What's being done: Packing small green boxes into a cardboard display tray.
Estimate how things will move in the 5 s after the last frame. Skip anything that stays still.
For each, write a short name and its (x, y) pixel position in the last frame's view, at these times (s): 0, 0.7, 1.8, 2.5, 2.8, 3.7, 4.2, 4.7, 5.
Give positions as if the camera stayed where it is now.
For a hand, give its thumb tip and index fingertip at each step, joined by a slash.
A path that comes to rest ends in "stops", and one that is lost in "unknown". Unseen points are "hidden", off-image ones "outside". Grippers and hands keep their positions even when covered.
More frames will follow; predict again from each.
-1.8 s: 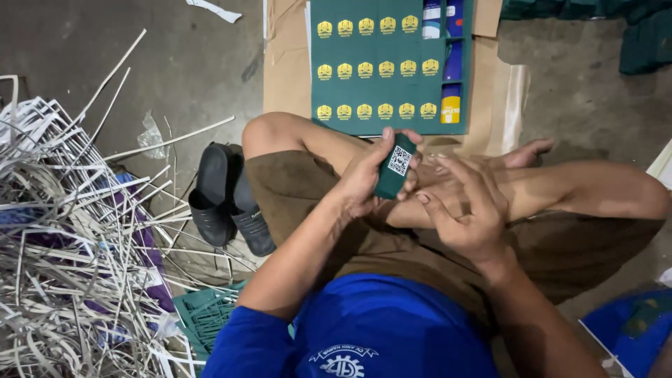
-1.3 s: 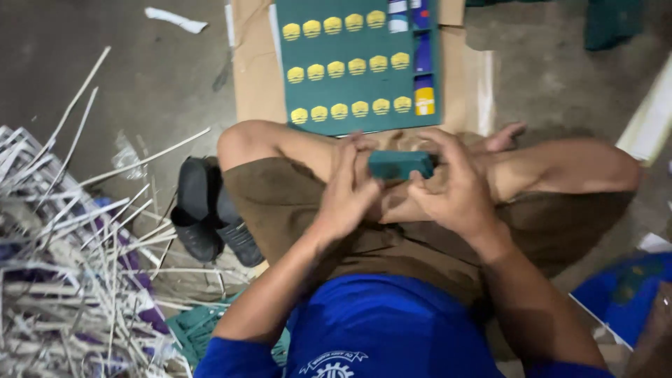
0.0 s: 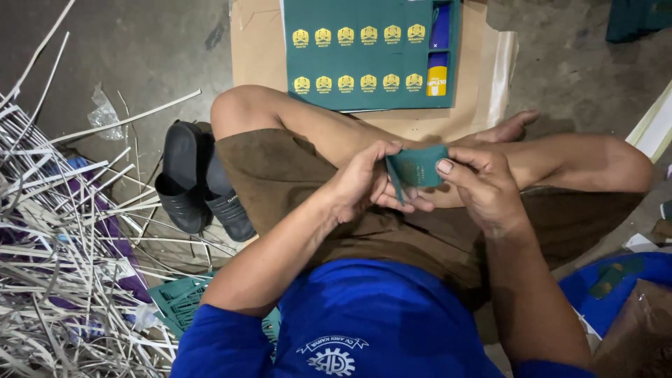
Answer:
stack of green cards: (417, 168) (407, 182) (414, 149) (403, 164) (416, 177) (410, 189) (412, 195) (428, 179) (408, 165)
left hand: (394, 143)/(430, 168) (399, 150)/(426, 195) (363, 122)/(375, 105) (388, 133)/(394, 148) (393, 146)/(390, 175) (394, 151)/(420, 171) (410, 158)/(407, 183) (407, 145)/(405, 165) (423, 156)/(406, 145)
right hand: (444, 167)/(431, 158) (460, 173)/(434, 170) (418, 171)/(428, 149) (426, 181)/(427, 162) (441, 184)/(436, 169) (461, 186)/(449, 175) (459, 191)/(448, 180) (467, 176)/(454, 168) (417, 194)/(420, 174)

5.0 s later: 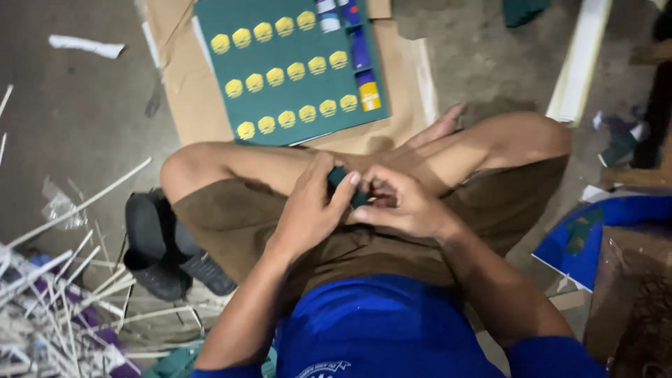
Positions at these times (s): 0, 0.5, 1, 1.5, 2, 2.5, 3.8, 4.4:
stack of green cards: (348, 187) (367, 173) (396, 105) (509, 9) (507, 8) (511, 3) (494, 24) (494, 24)
left hand: (355, 177)/(340, 170) (385, 213)/(376, 145) (380, 167)/(339, 106) (368, 159)/(356, 121) (369, 159)/(362, 125) (362, 154)/(355, 123) (310, 68)/(306, 65) (313, 74)/(308, 38)
right hand: (365, 211)/(363, 192) (371, 198)/(378, 184) (404, 121)/(417, 114) (504, 27)/(521, 11) (497, 30)/(512, 11) (501, 32)/(511, 10) (337, 76)/(359, 59) (332, 65)/(330, 64)

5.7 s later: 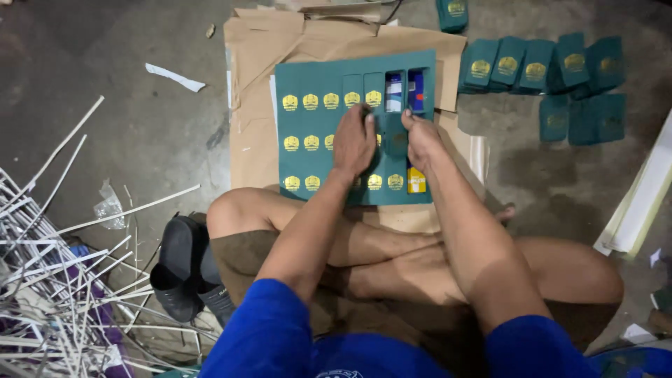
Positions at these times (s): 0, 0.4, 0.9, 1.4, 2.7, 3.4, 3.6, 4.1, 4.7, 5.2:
stack of green cards: (395, 136) (394, 128) (395, 123) (389, 130) (379, 124) (289, 127) (290, 131) (290, 145) (310, 148) (352, 185)
left hand: (369, 116)/(366, 105) (404, 126)/(383, 117) (408, 120)/(387, 114) (404, 133)/(399, 123) (374, 111)/(364, 108) (287, 116)/(283, 118) (287, 122)/(283, 126) (287, 135)/(283, 141) (291, 140)/(307, 134) (344, 189)/(334, 170)
right hand: (404, 106)/(391, 110) (405, 106)/(394, 111) (406, 102)/(397, 108) (405, 101)/(401, 110) (407, 131)/(410, 122) (410, 141)/(418, 115) (426, 132)/(442, 102) (426, 139)/(433, 105) (404, 144)/(411, 111) (365, 216)/(372, 194)

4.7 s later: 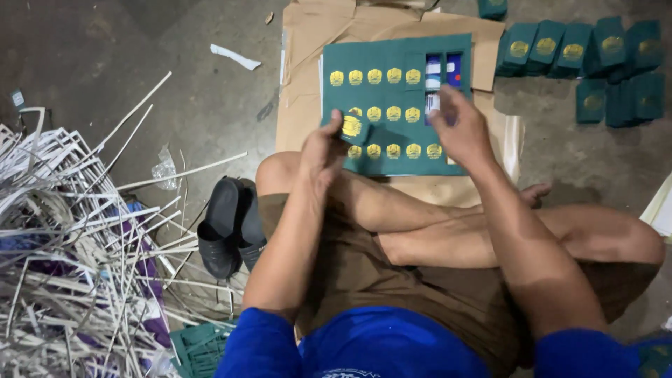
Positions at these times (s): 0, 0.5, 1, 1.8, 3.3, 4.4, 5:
stack of green cards: (349, 127) (388, 156) (390, 173) (406, 194) (389, 188) (384, 181) (396, 188)
left hand: (335, 111)/(349, 109) (382, 145)/(371, 138) (380, 151)/(381, 150) (384, 170)/(413, 193) (383, 156)/(396, 170) (374, 154)/(378, 164) (373, 164)/(383, 172)
right hand: (437, 119)/(445, 91) (399, 170)/(407, 150) (403, 187)/(406, 165) (426, 189)/(416, 181) (411, 195)/(406, 181) (401, 196)/(400, 172) (418, 191)/(412, 177)

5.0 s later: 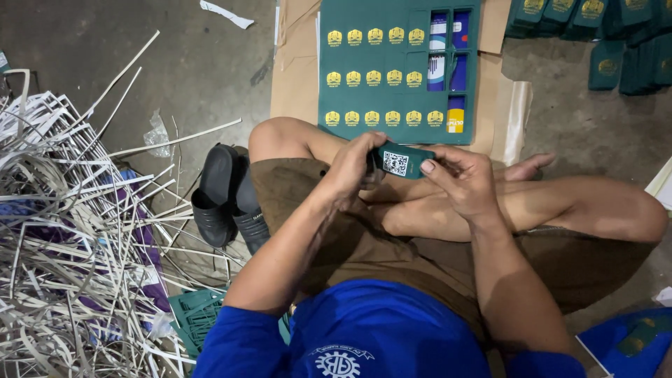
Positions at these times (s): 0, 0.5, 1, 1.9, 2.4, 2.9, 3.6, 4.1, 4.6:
stack of green cards: (402, 161) (397, 171) (395, 177) (394, 177) (393, 176) (394, 169) (397, 173) (395, 172) (399, 167)
left hand: (378, 134)/(389, 143) (383, 141)/(404, 154) (383, 147)/(405, 156) (385, 146)/(404, 161) (385, 146)/(401, 161) (381, 141)/(395, 150) (381, 144)/(398, 151) (382, 142)/(399, 151) (379, 138)/(395, 146)
right hand: (425, 164)/(419, 149) (437, 168)/(429, 157) (443, 170)/(434, 164) (443, 170)/(428, 161) (441, 170)/(423, 163) (434, 162)/(426, 151) (412, 192)/(421, 159) (426, 183)/(427, 159) (427, 173)/(427, 147)

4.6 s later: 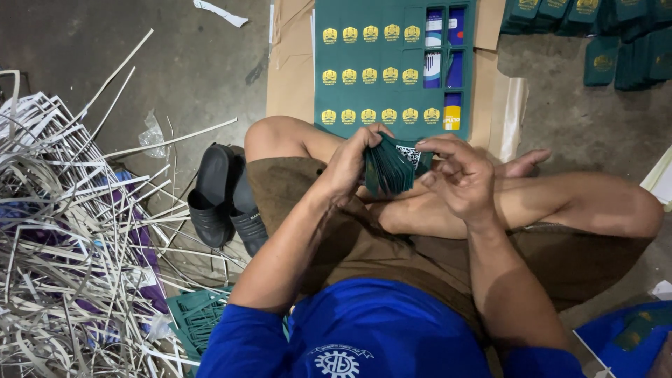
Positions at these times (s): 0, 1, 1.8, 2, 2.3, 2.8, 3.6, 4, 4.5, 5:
single green QR-code card: hidden hidden hidden hidden hidden hidden hidden (410, 154) (421, 152) (521, 141)
left hand: (375, 136)/(392, 143) (386, 140)/(390, 145) (393, 152)/(405, 151) (393, 152)/(407, 152) (391, 151)/(405, 150) (387, 145)/(398, 141) (386, 145)/(402, 142) (390, 142)/(401, 140) (383, 135)/(390, 148) (389, 141)/(392, 151)
right hand: (424, 170)/(424, 145) (419, 163)/(430, 142) (432, 166)/(413, 158) (432, 167)/(413, 157) (430, 166)/(412, 153) (420, 168)/(408, 158) (418, 165)/(414, 158) (417, 165)/(418, 156) (427, 153)/(425, 147) (534, 158)/(531, 163)

